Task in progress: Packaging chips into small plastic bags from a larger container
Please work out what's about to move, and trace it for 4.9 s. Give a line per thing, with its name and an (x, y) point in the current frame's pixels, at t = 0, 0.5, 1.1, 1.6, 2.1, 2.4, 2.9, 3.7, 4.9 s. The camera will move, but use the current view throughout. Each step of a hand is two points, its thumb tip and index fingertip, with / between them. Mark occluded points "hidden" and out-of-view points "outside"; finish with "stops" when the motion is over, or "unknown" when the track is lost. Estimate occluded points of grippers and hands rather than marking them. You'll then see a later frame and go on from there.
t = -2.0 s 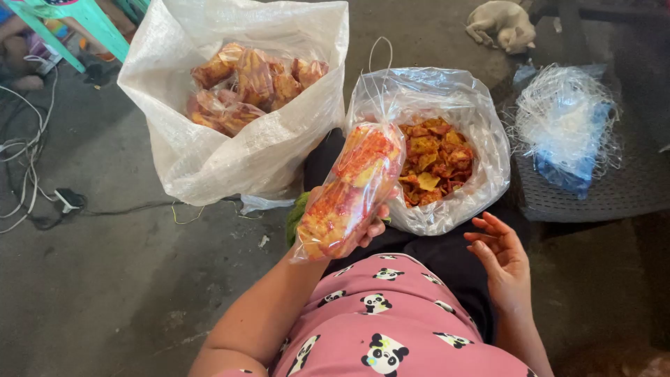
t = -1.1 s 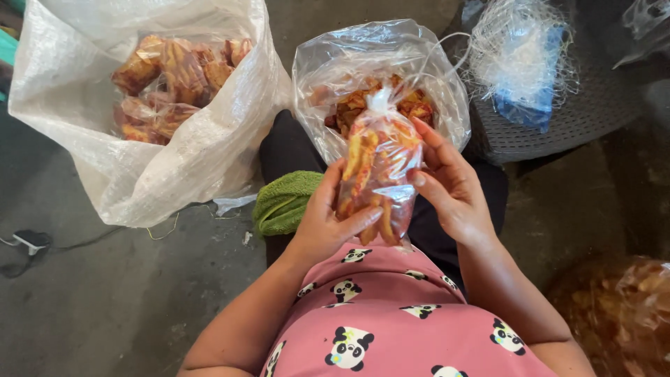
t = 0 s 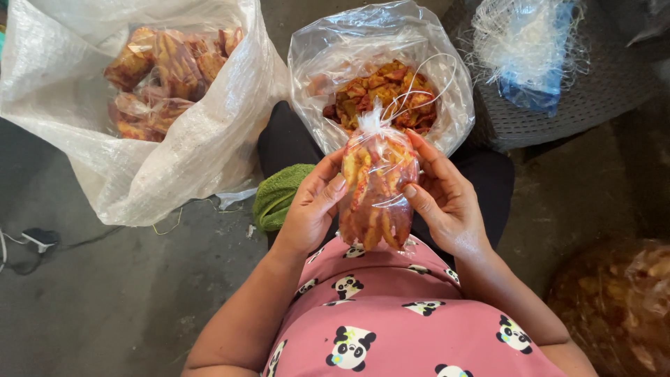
small tied bag of chips with string: (377, 183) (376, 184) (378, 183) (374, 181) (346, 153) (53, 44) (189, 73) (173, 59) (192, 40)
left hand: (344, 177)/(352, 146) (341, 179)/(350, 148) (342, 180)/(351, 147) (362, 200)/(351, 143) (353, 187)/(305, 116) (75, 51)/outside (135, 32)/(140, 67) (173, 43)/(134, 57) (209, 101)/(192, 79)
right hand: (403, 187)/(415, 137) (398, 190)/(416, 134) (403, 188)/(417, 134) (394, 194)/(413, 141) (404, 197)/(418, 139) (452, 187)/(460, 147) (440, 147)/(442, 114) (407, 113)/(407, 90) (418, 127)/(418, 106)

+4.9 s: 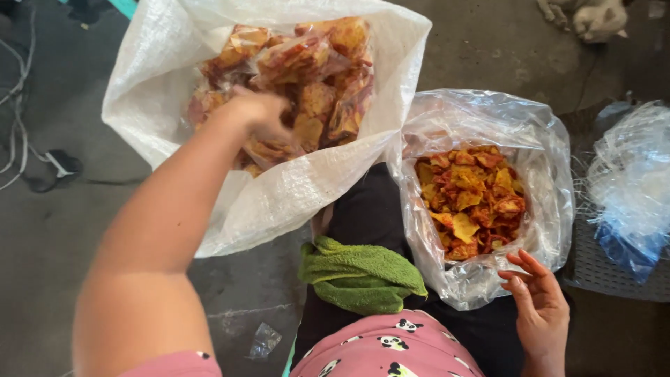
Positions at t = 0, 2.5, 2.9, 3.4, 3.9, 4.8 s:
small clear plastic bag: hidden hidden (650, 259) outside outside outside
left hand: (299, 146)/(285, 106) (197, 223)/(197, 211) (387, 271)/(394, 267) (430, 243)/(415, 242) (537, 374)/(570, 340) outside
right hand: (515, 278)/(522, 253) (611, 238)/(620, 224) (633, 268)/(632, 260) outside outside outside

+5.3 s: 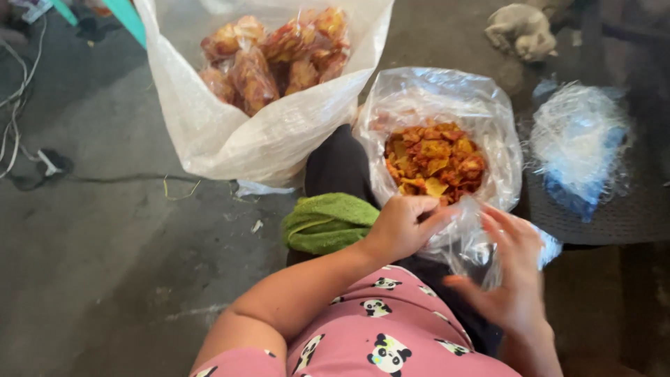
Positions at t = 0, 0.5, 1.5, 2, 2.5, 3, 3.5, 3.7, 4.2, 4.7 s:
small clear plastic bag: (466, 241) (448, 188) hidden hidden hidden hidden hidden hidden hidden hidden
large white woven sack: (262, 82) (262, 82) (250, 69) (248, 63) (247, 64) (247, 61) (258, 72) (250, 77) (244, 73) (264, 67)
small packed bag of chips: (253, 79) (253, 79) (255, 75) (261, 39) (265, 27) (256, 61) stops
small packed bag of chips: (218, 84) (218, 84) (218, 84) (218, 84) (218, 84) (205, 90) (223, 75) (263, 45) (319, 101) (319, 101)
left hand: (455, 211)/(426, 230) (173, 96)/(126, 85) (137, 121)/(124, 101) (147, 117)/(134, 97) (146, 113)/(136, 96) (149, 101)/(129, 83) (159, 120)/(143, 101) (153, 129)/(141, 110) (146, 108)/(138, 91) (128, 49)/(124, 36)
right hand: (453, 271)/(489, 217) (460, 190)/(447, 179) (247, 120)/(236, 86) (272, 33)/(255, 21) outside/(272, 5) (194, 122)/(189, 68) (224, 74)/(228, 54) (272, 50)/(275, 26) (305, 158)/(282, 116) (374, 150)/(362, 141)

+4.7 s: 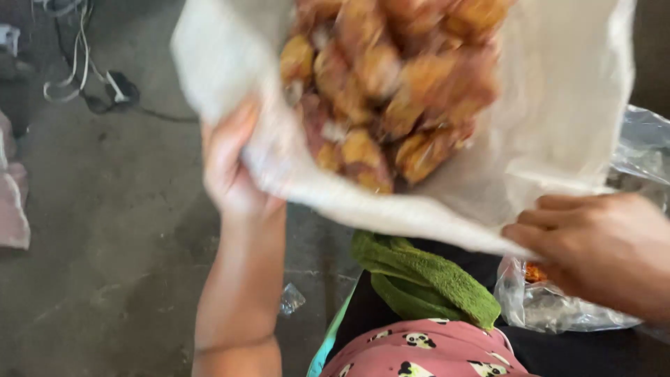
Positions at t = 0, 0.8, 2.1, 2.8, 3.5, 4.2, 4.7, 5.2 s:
large white woven sack: (408, 105) (331, 60) stops
left hand: (250, 118)/(248, 96) outside/(407, 328) outside outside outside outside outside outside
right hand: (531, 264)/(516, 245) outside outside outside outside outside outside outside

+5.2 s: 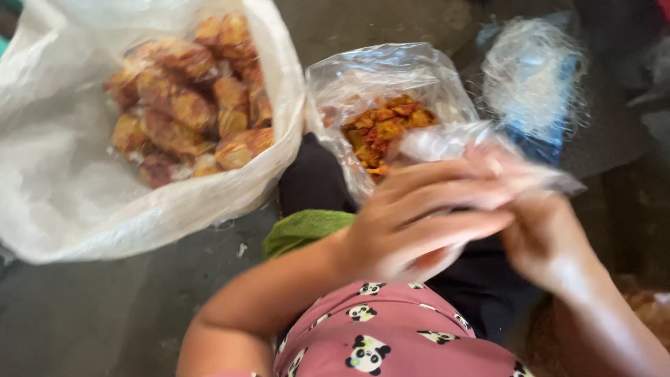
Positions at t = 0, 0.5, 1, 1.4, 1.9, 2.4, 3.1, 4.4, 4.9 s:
small clear plastic bag: (482, 162) (404, 173) (409, 192) (377, 146) (372, 114) (337, 105) (339, 104) (325, 101) (328, 103)
left hand: (465, 227)/(498, 215) (379, 145)/(410, 133) (392, 160)/(410, 138) (342, 107)/(369, 99) (334, 71)/(370, 60) (306, 58)/(342, 44) (300, 69)/(314, 58) (294, 66)/(318, 52) (291, 67)/(313, 54)
right hand: (497, 215)/(471, 192) (410, 234)/(394, 223) (376, 252)/(388, 194) (382, 237)/(382, 195) (426, 179)/(423, 167) (377, 125)/(369, 125) (368, 79)/(358, 85) (355, 114)/(352, 92) (356, 126)/(354, 101)

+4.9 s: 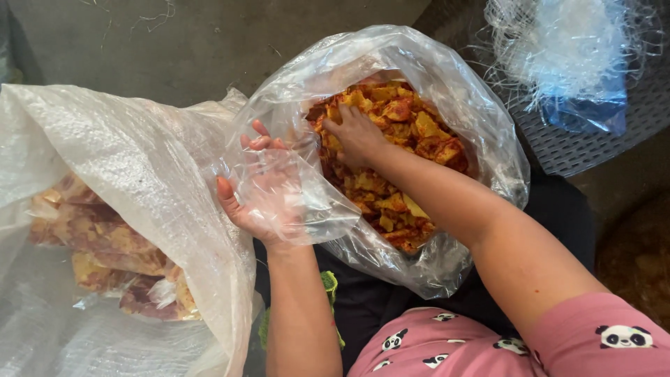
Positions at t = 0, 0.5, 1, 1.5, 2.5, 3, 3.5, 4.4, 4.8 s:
small clear plastic bag: (291, 199) (369, 206) (346, 202) (336, 196) (336, 190) (359, 202) (375, 210) (376, 216) (382, 208)
large clear bag of loose chips: (385, 159) (400, 151) (392, 161) stops
orange seasoned chip: hidden hidden hidden hidden (409, 169) (428, 158) (417, 268) (384, 220) (387, 211)
left hand: (221, 180)/(243, 139) (305, 167)/(328, 136) (283, 186)/(305, 165) (273, 181)/(298, 162) (272, 177)/(297, 155) (299, 176)/(319, 165) (311, 186)/(337, 172) (401, 206)/(396, 211) (413, 202)/(399, 182)
right hand: (339, 156)/(324, 125) (424, 106)/(443, 74) (431, 138)/(452, 129) (441, 139)/(451, 126) (424, 181)/(423, 153) (441, 175)/(444, 165) (429, 287)/(436, 275) (392, 260)/(416, 235) (399, 255)/(452, 208)

